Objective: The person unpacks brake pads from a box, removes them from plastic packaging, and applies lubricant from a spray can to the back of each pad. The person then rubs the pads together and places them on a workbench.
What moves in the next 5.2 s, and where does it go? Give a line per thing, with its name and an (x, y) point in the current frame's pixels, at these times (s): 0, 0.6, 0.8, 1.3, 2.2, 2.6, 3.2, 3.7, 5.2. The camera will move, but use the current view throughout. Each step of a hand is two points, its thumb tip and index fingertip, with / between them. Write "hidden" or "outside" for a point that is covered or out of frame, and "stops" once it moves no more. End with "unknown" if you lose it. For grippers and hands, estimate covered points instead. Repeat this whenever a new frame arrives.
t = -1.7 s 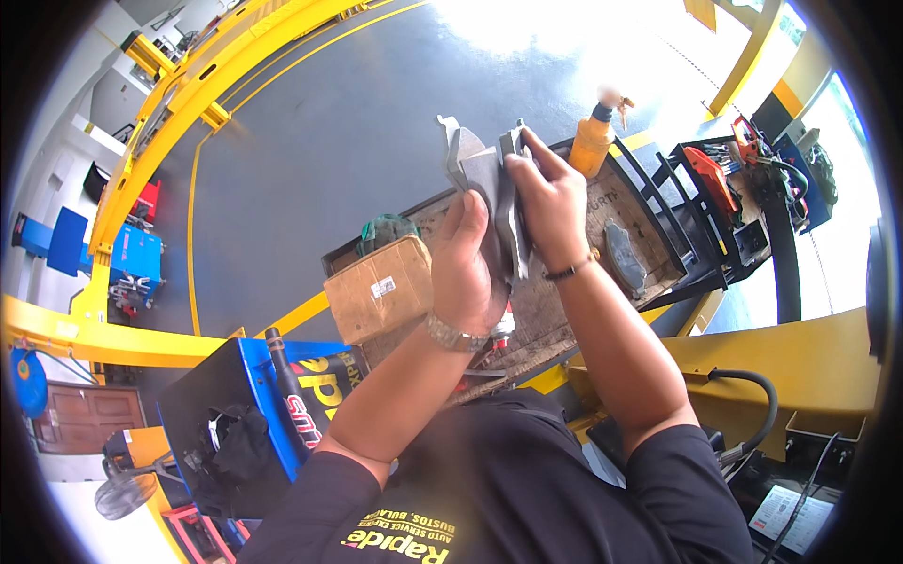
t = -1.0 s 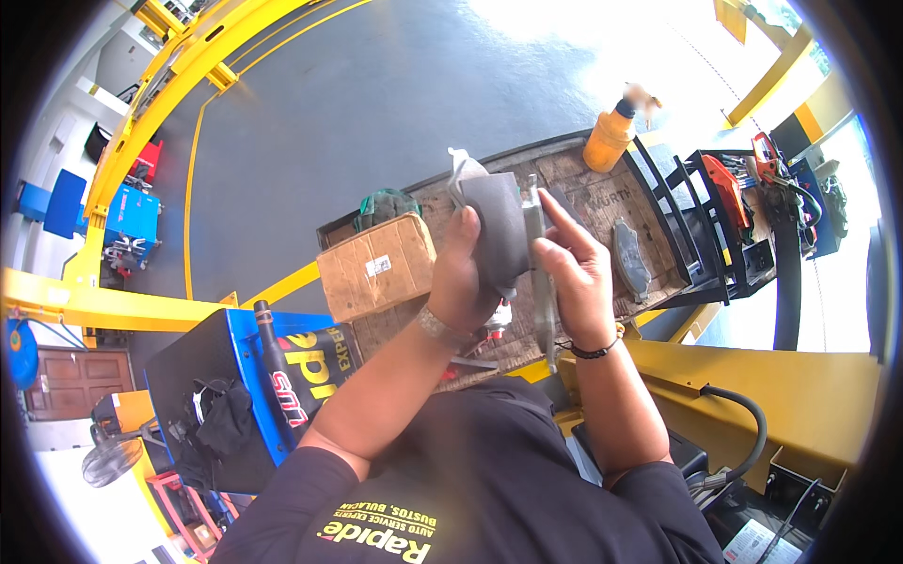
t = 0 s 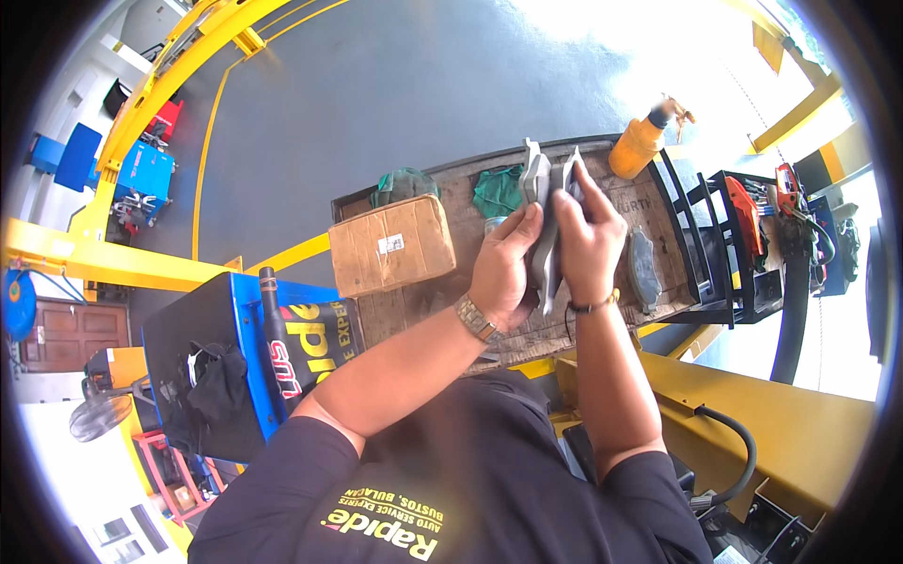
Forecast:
grey brake pad: (532, 190) (539, 199) (533, 201) (535, 207) (473, 194) (528, 225) (514, 251) (525, 235) (429, 253)
grey brake pad: (556, 233) (570, 205) (570, 196) (581, 198) (610, 280) (551, 281) (531, 266) (556, 255) (508, 265)
folded grey sandpaper: (542, 226) (551, 241) (547, 244) (547, 256) (495, 246) (536, 226) (521, 274) (534, 252) (436, 256)
left hand: (531, 206)/(556, 201) (528, 211)/(560, 206) (520, 211)/(555, 208) (525, 216)/(557, 212) (466, 211)/(508, 216) (526, 238)/(531, 213) (506, 245)/(532, 244) (522, 226)/(537, 223) (455, 266)/(422, 244)
right hand: (558, 197)/(573, 166) (572, 165)/(592, 134) (568, 158)/(583, 135) (577, 160)/(597, 135) (627, 246)/(592, 239) (563, 246)/(555, 218) (523, 250)/(539, 211) (557, 239)/(572, 208) (504, 243)/(503, 239)

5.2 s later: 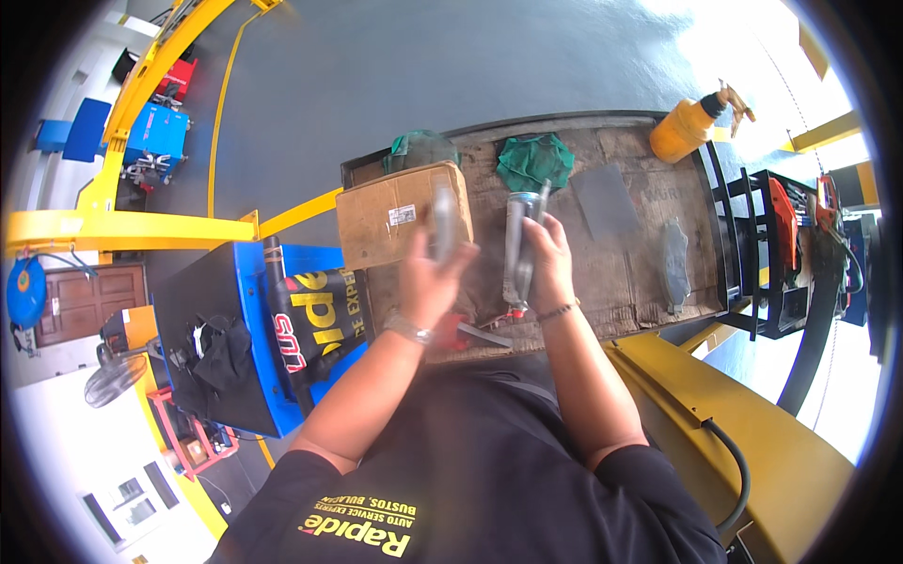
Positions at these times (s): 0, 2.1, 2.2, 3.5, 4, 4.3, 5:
grey brake pad: (443, 226) (377, 312) (380, 311) (478, 207) (469, 208) (470, 205) (470, 200)
grey brake pad: (531, 243) (418, 295) (421, 294) (513, 213) (505, 219) (508, 215) (506, 209)
folded grey sandpaper: (451, 228) (417, 204) stops
aerosol spray can with red nozzle: (516, 251) (561, 284) (561, 284) (597, 285) (609, 257) (590, 278) (604, 283)
left hand: (471, 244)/(437, 214) (328, 296)/(384, 278) (329, 296)/(385, 278) (440, 163)/(504, 182) (437, 159)/(488, 176) (440, 154)/(488, 166) (439, 151)/(493, 168)
right hand: (528, 220)/(528, 212) (554, 252)/(564, 213) (558, 242)/(574, 203) (545, 241)/(558, 191) (533, 236)/(541, 193) (540, 273)/(533, 231) (544, 270)/(531, 227)

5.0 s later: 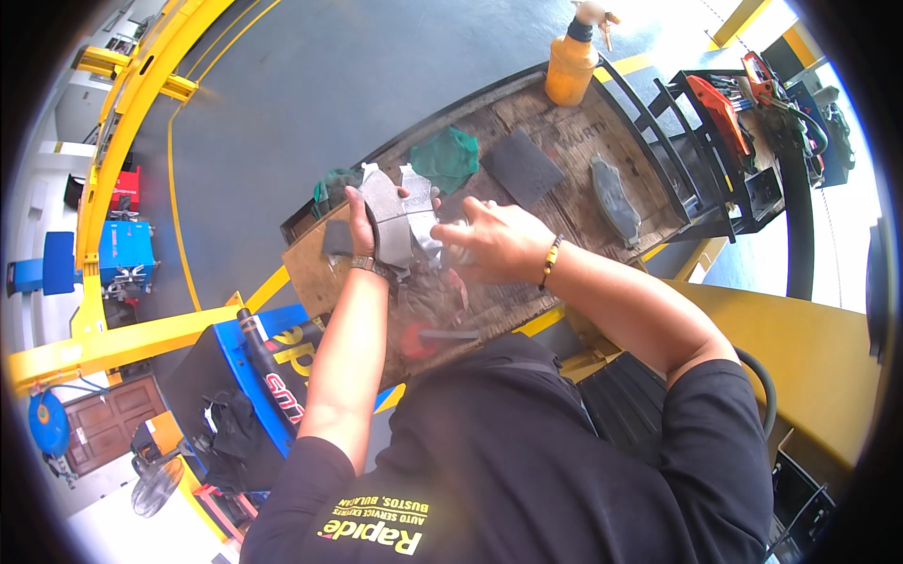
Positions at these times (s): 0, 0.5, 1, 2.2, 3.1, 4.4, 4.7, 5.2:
grey brake pad: (385, 219) (397, 210) (405, 212) (380, 239) (309, 279) hidden (311, 279) (311, 279)
grey brake pad: (420, 214) (429, 214) (436, 216) (426, 228) (349, 255) hidden (339, 253) (339, 253)
aerosol spray can with red nozzle: (457, 248) (460, 244) (459, 259) (477, 229) (544, 223) (584, 340) (577, 338) (508, 313)
grey brake pad: (615, 202) (615, 202) (615, 202) (615, 202) hidden (613, 222) (495, 263) (436, 264)
grey brake pad: hidden hidden hidden hidden hidden hidden (501, 265) (474, 275)
left hand: (342, 187)/(396, 182) (361, 179)/(415, 186) (375, 175)/(421, 187) (335, 214)/(399, 203) (268, 262)/(300, 241) (584, 218)/(607, 207) (472, 289)/(477, 250) (423, 257)/(448, 237)
right hand: (468, 257)/(439, 222) (464, 259)/(435, 229) (465, 280)/(433, 252) (476, 252)/(452, 218) (533, 198)/(561, 154) (579, 332)/(619, 304) (570, 328)/(611, 296) (489, 322)/(502, 280)

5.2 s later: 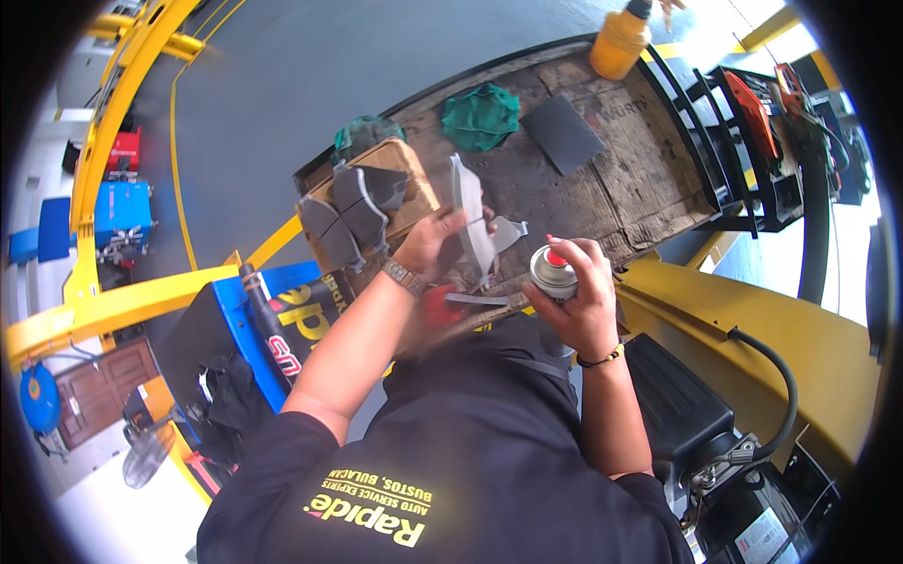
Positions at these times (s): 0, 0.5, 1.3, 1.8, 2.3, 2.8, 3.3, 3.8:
aerosol spray can with red nozzle: (553, 279) (475, 297) (524, 280) (506, 310) (528, 303) (547, 302) (593, 302) (542, 297)
grey brake pad: (473, 221) (440, 199) (440, 228) (439, 220) (470, 224) (487, 198) (447, 241) (372, 305)
left hand: (460, 213)/(482, 195) (439, 171)/(482, 176) (446, 161)/(498, 193) (452, 151)/(499, 187) (483, 161)/(512, 202) (496, 198)/(502, 195) (442, 272)/(434, 226) (385, 328)/(367, 299)
right hand: (530, 288)/(552, 242) (469, 308)/(466, 272) (506, 288)/(516, 250) (489, 332)/(486, 299) (513, 312)/(525, 275) (526, 310)/(552, 270) (575, 293)/(609, 255) (527, 301)/(533, 251)

